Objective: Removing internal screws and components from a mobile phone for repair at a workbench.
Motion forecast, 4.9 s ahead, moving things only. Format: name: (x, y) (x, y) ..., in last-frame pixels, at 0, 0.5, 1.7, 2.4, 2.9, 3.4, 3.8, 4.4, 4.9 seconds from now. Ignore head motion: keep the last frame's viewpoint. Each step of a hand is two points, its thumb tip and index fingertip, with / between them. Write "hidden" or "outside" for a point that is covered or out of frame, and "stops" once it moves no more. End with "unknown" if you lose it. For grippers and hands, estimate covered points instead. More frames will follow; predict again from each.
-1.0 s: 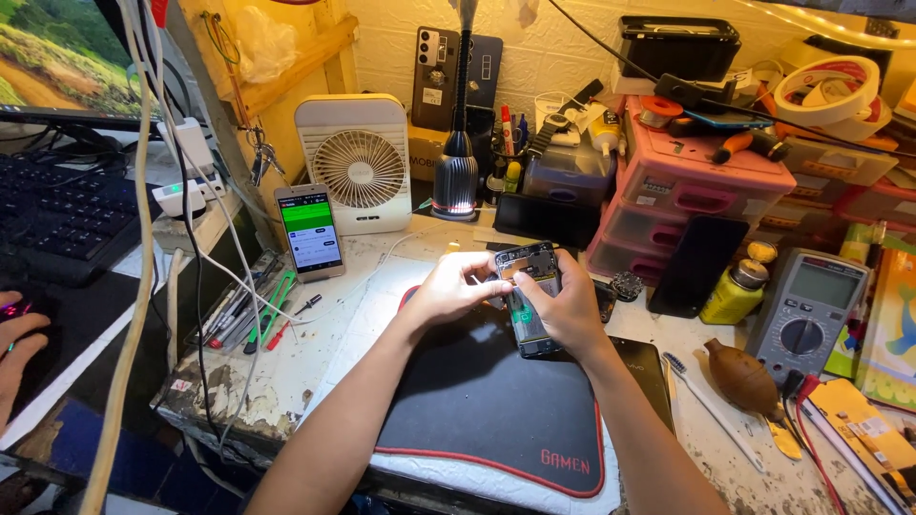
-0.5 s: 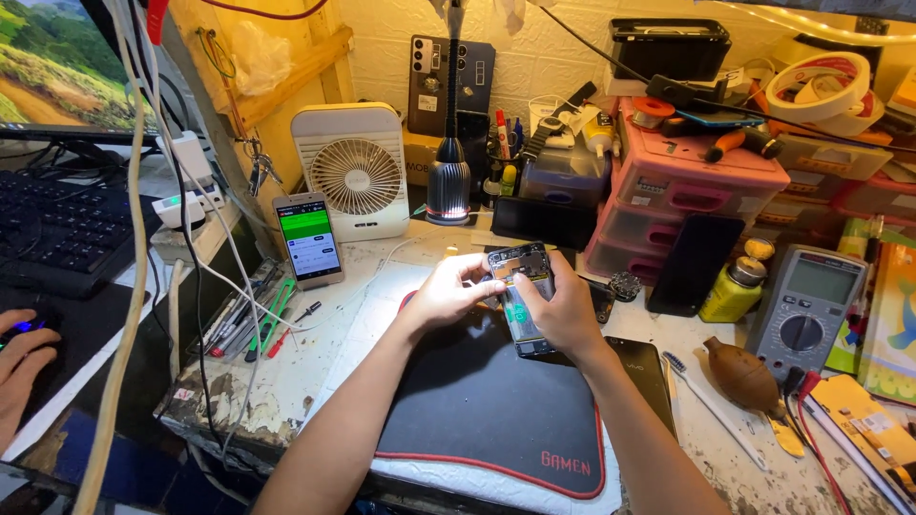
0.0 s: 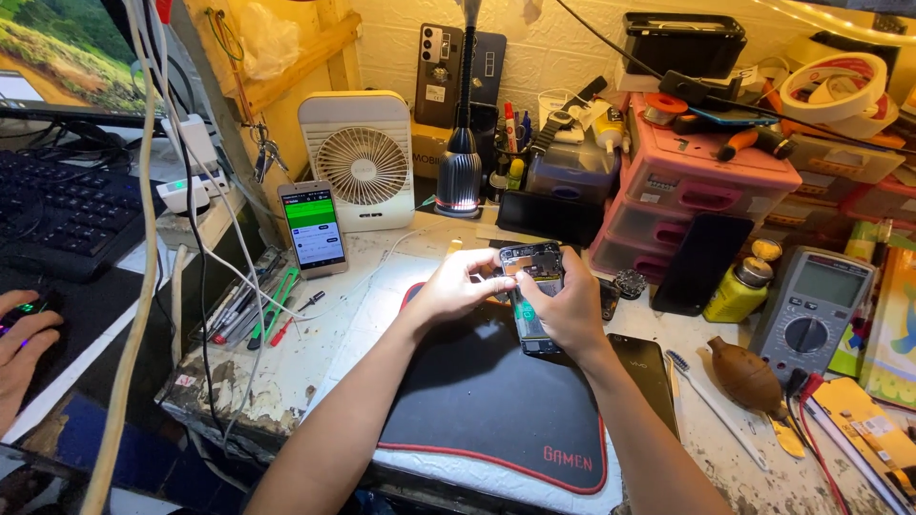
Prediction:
left hand: (511, 282)/(510, 273) (505, 275)/(508, 271) (501, 275)/(504, 271) (502, 274)/(500, 275) (503, 273)/(504, 274) (505, 275)/(502, 276) (476, 251)/(484, 236) (496, 257)/(499, 236) (493, 255)/(498, 237)

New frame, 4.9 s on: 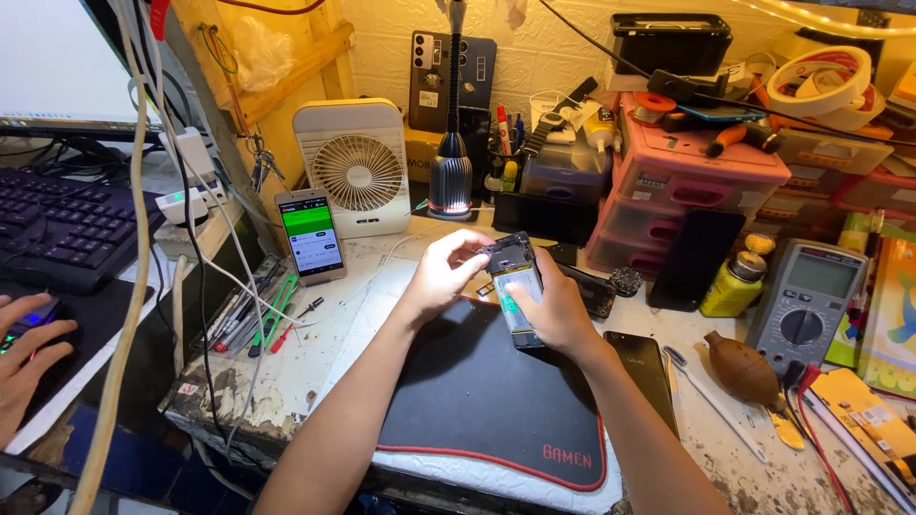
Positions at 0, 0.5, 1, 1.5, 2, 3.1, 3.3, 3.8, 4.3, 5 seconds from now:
opened smartphone with exposed battery: (518, 290) (519, 292) (528, 300) (529, 300) (531, 302) (532, 307) (533, 308) stops
left hand: (488, 256)/(493, 238) (489, 255)/(491, 238) (498, 257)/(499, 235) (502, 260)/(504, 259) (503, 265)/(506, 262) (515, 281)/(517, 291) (515, 284)/(518, 296) (518, 282)/(525, 283) stops
right hand: (511, 286)/(522, 248) (510, 286)/(519, 248) (521, 264)/(529, 271) (531, 266)/(531, 265) (537, 261)/(537, 278) (549, 258)/(541, 274) (549, 261)/(546, 282) (544, 268)/(574, 306) (551, 277)/(568, 307) (554, 270)/(568, 299)

